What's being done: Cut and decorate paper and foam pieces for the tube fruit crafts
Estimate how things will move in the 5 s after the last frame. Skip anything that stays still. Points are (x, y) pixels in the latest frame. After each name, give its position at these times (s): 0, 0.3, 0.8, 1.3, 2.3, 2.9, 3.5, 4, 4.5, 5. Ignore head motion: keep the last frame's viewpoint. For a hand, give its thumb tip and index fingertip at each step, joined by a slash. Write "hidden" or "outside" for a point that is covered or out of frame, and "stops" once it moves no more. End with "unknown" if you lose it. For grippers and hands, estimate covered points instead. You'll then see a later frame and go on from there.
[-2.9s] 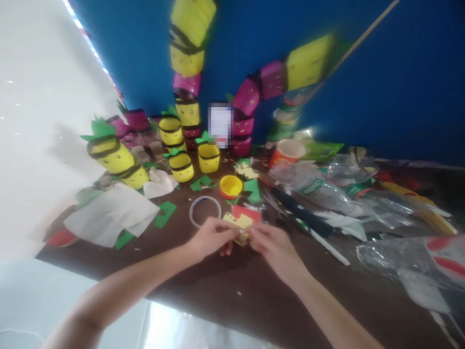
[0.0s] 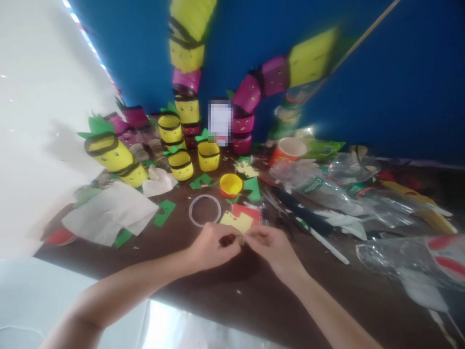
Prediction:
small pale yellow paper cutout: (242, 238) (242, 239) (242, 240) (249, 237) (243, 239) (243, 239) (242, 238) (242, 238) (242, 238) (235, 222)
left hand: (234, 241)/(239, 248) (237, 241)/(241, 245) (234, 242)/(238, 247) (217, 216)/(215, 222) (241, 236)/(245, 238) (240, 238)/(242, 241) (239, 239)/(242, 242) (240, 239)/(241, 243) (237, 241)/(242, 243) (235, 223)/(236, 228)
right hand: (243, 237)/(243, 241) (243, 237)/(243, 241) (242, 238)/(243, 241) (246, 236)/(246, 239) (245, 238)/(246, 242) (243, 238)/(246, 243) (245, 236)/(244, 240) (245, 239)/(246, 241) (246, 237)/(246, 239) (281, 223)/(288, 216)

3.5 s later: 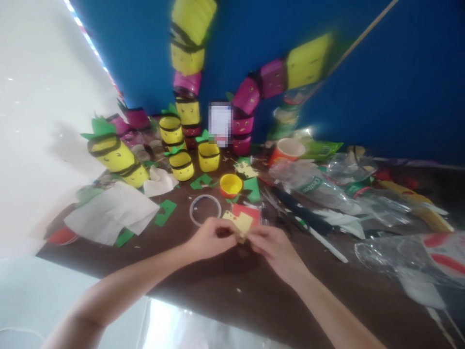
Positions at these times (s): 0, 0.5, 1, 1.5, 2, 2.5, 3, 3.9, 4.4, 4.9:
small pale yellow paper cutout: (242, 237) (242, 237) (242, 237) (235, 221) (231, 212) (229, 214) (235, 218) (236, 219) stops
black-handled scissors: (278, 209) (278, 209) (278, 209) (276, 210) (291, 206) (249, 230) (249, 231) (248, 234) stops
left hand: (239, 238)/(242, 241) (241, 238)/(242, 242) (238, 240)/(242, 242) (235, 222)/(236, 227) (230, 213)/(232, 215) (228, 211)/(232, 215) (233, 216)/(236, 222) (234, 218)/(237, 222) (235, 219)/(238, 225) (235, 220)/(237, 227)
right hand: (245, 235)/(244, 239) (245, 237)/(246, 240) (246, 235)/(246, 238) (280, 222)/(288, 216) (295, 220)/(297, 217) (252, 244)/(256, 236) (247, 245)/(251, 239) (248, 246)/(247, 244) stops

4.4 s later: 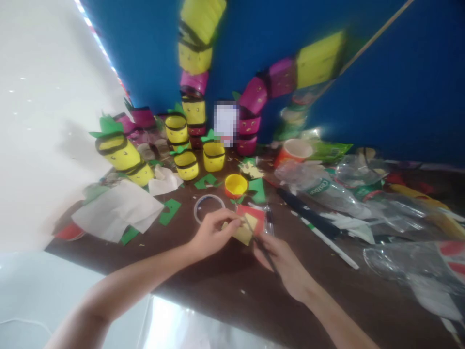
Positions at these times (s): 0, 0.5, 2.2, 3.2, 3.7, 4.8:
small pale yellow paper cutout: (243, 220) (244, 221) (240, 220) (245, 228) (252, 244) (251, 242)
black-handled scissors: (256, 238) (255, 238) (252, 238) (282, 216) stops
left hand: (241, 220)/(243, 226) (241, 221)/(243, 228) (240, 219)/(240, 228) (244, 226)/(245, 236) (253, 242)/(255, 255) (252, 243)/(249, 255)
right hand: (251, 248)/(249, 249) (252, 245)/(251, 247) (248, 245)/(250, 254) (283, 224)/(281, 223) (255, 243)/(256, 244) (254, 244)/(256, 247)

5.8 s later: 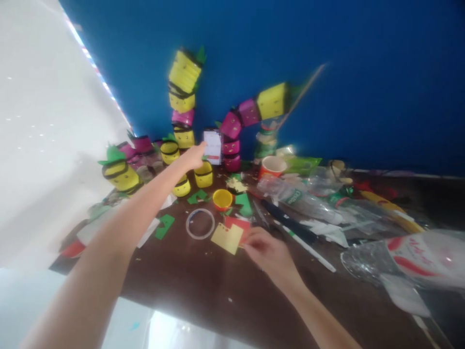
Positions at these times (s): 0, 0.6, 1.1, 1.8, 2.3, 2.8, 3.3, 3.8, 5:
yellow pineapple basket with green leaves: (203, 175) (209, 170) (226, 195) (225, 197) (226, 200) (229, 202) (229, 203) (230, 204) (235, 200)
left hand: (199, 163)/(207, 145) (202, 153)/(212, 138) (221, 170)/(234, 160) (220, 172)/(234, 163) (226, 175)/(238, 167) (233, 171)/(242, 168) (234, 169)/(241, 168) (232, 171)/(241, 169) (232, 178)/(242, 166)
right hand: (245, 244)/(247, 250) (250, 225)/(250, 227) (238, 207)/(239, 207) (237, 209)/(238, 210) (238, 215)/(239, 219) (230, 213)/(235, 220) (235, 211)/(235, 218) (234, 211)/(235, 216) (231, 207)/(240, 188)

